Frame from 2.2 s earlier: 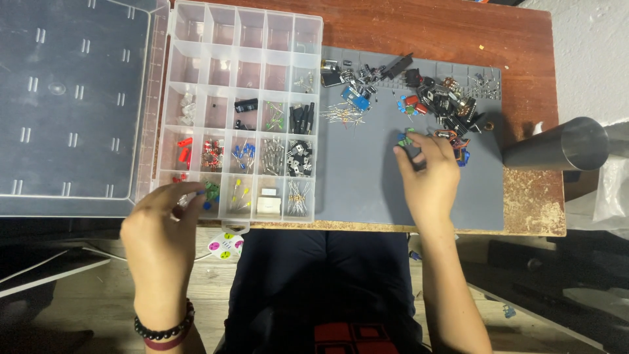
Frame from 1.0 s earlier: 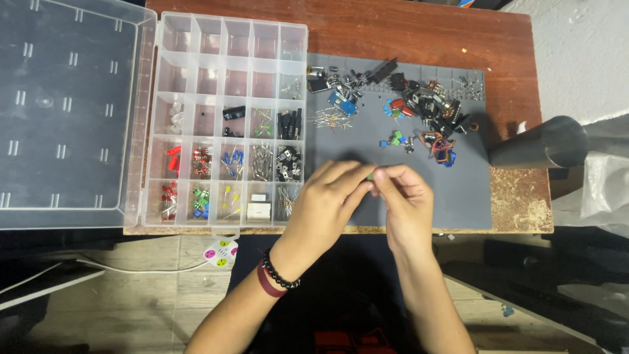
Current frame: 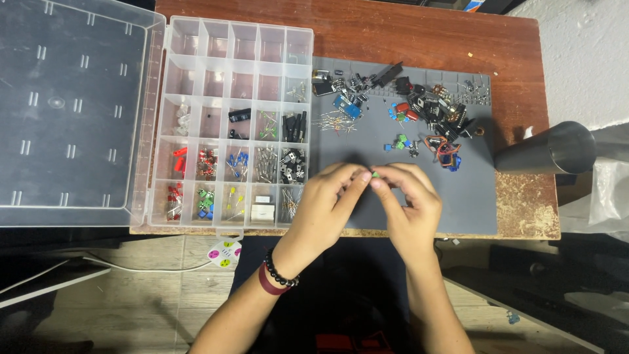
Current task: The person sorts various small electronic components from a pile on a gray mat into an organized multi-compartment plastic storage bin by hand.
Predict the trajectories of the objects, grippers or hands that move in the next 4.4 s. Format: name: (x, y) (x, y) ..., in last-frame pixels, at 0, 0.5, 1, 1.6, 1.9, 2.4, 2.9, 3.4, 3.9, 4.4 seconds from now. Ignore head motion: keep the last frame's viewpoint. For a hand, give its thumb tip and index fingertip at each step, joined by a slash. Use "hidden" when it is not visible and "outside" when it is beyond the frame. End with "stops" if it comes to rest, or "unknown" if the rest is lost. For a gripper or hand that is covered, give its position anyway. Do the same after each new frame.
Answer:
small green capacitor: (374, 175) (373, 173) (374, 177) (380, 173) (374, 176) (361, 188) (207, 196) hidden hidden hidden
small blue capacitor: (388, 147) (388, 147) (388, 147) (388, 147) (388, 147) (388, 147) (388, 147) (383, 158) (379, 169) (380, 179)
left hand: (370, 176)/(372, 175) (372, 177)/(375, 167) (370, 174)/(376, 184) (376, 177)/(382, 168) (369, 171)/(376, 177) (358, 195)/(360, 178) (209, 204)/(205, 189) (206, 206)/(202, 188) (355, 186)/(363, 169) (382, 184)/(381, 172)
right hand: (374, 176)/(373, 167) (381, 172)/(377, 176) (369, 180)/(375, 168) (391, 172)/(381, 187) (375, 177)/(376, 167) (371, 183)/(363, 190) (418, 158)/(418, 154) (394, 155)/(392, 147) (382, 170)/(383, 166) (386, 172)/(384, 177)

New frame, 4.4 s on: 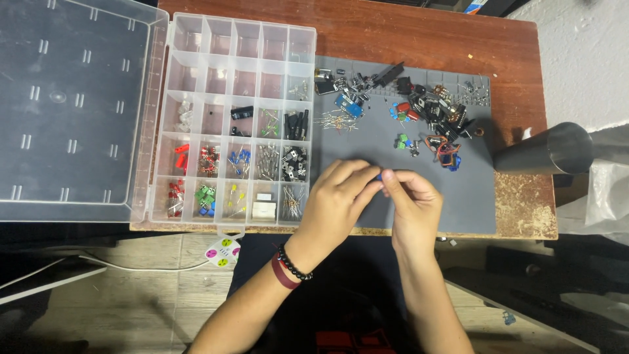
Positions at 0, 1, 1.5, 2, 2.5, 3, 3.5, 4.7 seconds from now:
small blue capacitor: (379, 177) (376, 176) (375, 176) (373, 185) (381, 180) (373, 179) (364, 178) (200, 195)
left hand: (381, 182)/(379, 170) (372, 178)/(379, 167) (369, 173)/(374, 171) (369, 179)/(374, 184) (375, 186)/(380, 182) (367, 180)/(365, 177) (359, 183)/(359, 173) (199, 202)/(194, 191)
right hand: (385, 171)/(383, 176) (382, 170)/(372, 172) (373, 177)/(377, 168) (365, 187)/(373, 173) (389, 174)/(384, 172) (376, 173)/(365, 179) (371, 177)/(370, 171) (406, 154)/(413, 144)

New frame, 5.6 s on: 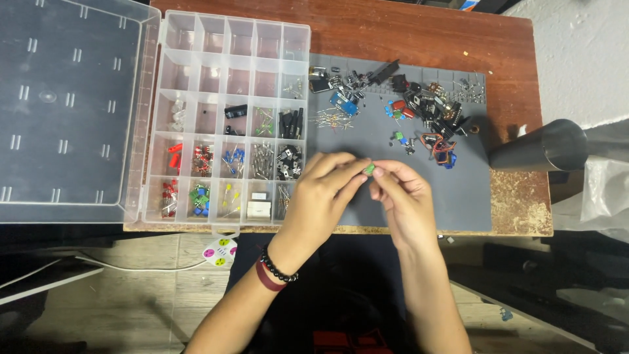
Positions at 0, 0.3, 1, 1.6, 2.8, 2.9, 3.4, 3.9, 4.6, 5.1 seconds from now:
small green capacitor: (370, 169) (363, 169) (366, 169) (354, 167) (352, 182) (353, 183) (325, 192) (203, 191) hidden hidden
small green capacitor: (398, 136) (398, 136) (398, 136) (398, 136) (398, 136) (398, 136) (398, 136) (398, 136) (386, 154) (366, 177)
left hand: (365, 175)/(370, 162) (361, 173)/(364, 166) (359, 177)/(364, 163) (348, 169)/(354, 167) (344, 175)/(353, 182) (346, 179)/(353, 190) (327, 200)/(324, 186) (197, 196)/(192, 189) (312, 190)/(317, 179) (365, 182)/(369, 169)
right hand: (375, 170)/(371, 164) (368, 174)/(364, 168) (374, 170)/(368, 164) (355, 172)/(355, 161) (349, 183)/(352, 171) (352, 184)/(356, 173) (353, 182)/(339, 193) (404, 150)/(410, 140) (379, 159)/(390, 144) (369, 172)/(368, 181)

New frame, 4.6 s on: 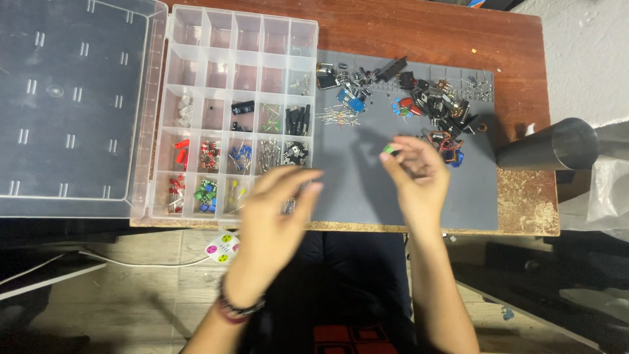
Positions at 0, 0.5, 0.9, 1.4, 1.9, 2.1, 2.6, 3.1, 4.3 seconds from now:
small green capacitor: (389, 149) (369, 173) (373, 171) (378, 169) (370, 171) (367, 172) (365, 173) (361, 178) (213, 188)
left hand: (315, 185)/(320, 174) (368, 178)/(372, 164) (361, 168)/(361, 174) (366, 177)/(373, 166) (367, 177)/(376, 165) (363, 175)/(372, 161) (358, 167)/(364, 170) (355, 184)/(363, 166) (203, 206)/(207, 196)
right hand: (382, 155)/(393, 140) (371, 168)/(370, 177) (366, 174)/(367, 175) (373, 174)/(377, 166) (374, 171)/(364, 163) (371, 175)/(365, 163) (360, 175)/(362, 161) (370, 169)/(354, 171) (402, 149)/(405, 145)

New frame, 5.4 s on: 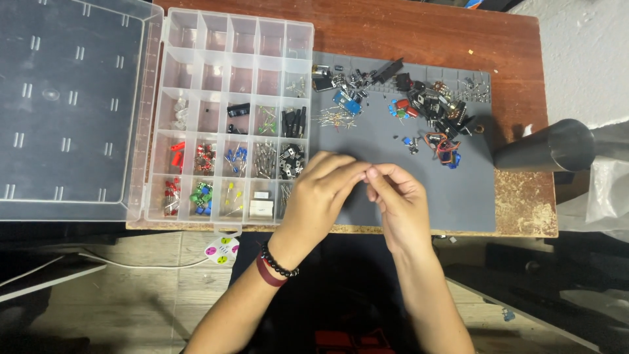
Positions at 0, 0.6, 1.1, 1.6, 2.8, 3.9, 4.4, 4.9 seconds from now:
tiny black transistor: (367, 172) (359, 173) (362, 175) hidden (213, 110) stops
tiny black transistor: (395, 137) (395, 137) (395, 137) (395, 137) (387, 141) (362, 168) stops
left hand: (362, 175)/(371, 166) (358, 174)/(362, 181) (357, 178)/(364, 173) (220, 111)/(218, 109) (349, 175)/(357, 166) (355, 169)/(360, 170) (354, 171)/(363, 165) (355, 172)/(360, 170)
right hand: (370, 170)/(364, 173) (364, 172)/(361, 166) (369, 170)/(361, 186) (389, 166)/(385, 185) (384, 145)/(388, 141) (366, 170)/(364, 164) (368, 171)/(362, 178) (362, 171)/(362, 168)

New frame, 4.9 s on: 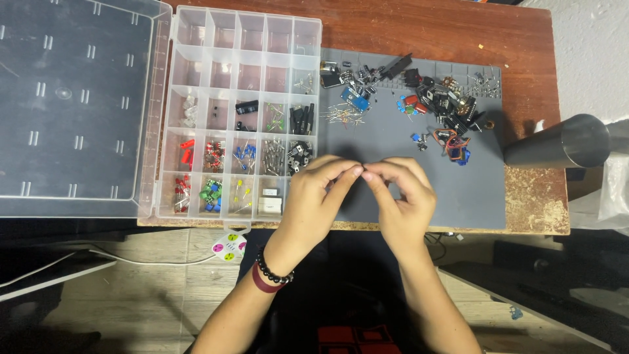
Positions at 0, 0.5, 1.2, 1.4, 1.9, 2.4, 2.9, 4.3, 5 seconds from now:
tiny black transistor: (363, 168) (369, 170) (213, 110) (216, 108) hidden hidden hidden hidden hidden
small blue capacitor: (415, 137) (415, 137) (415, 137) (415, 137) (416, 137) hidden hidden (368, 180) (358, 187)
left hand: (359, 169)/(364, 167) (364, 175)/(369, 169) (210, 112)/(208, 111) (215, 115)/(211, 111) (296, 153)/(296, 156) (369, 179)/(380, 166) (366, 176)/(369, 174) (361, 173)/(365, 186) (355, 192)/(358, 182)
right hand: (366, 168)/(366, 165) (376, 166)/(367, 181) (411, 166)/(408, 174) (428, 158)/(428, 154) (416, 141)/(421, 137) (379, 172)/(379, 172) (374, 174)/(374, 166) (368, 181)/(367, 170) (365, 184)/(361, 194)

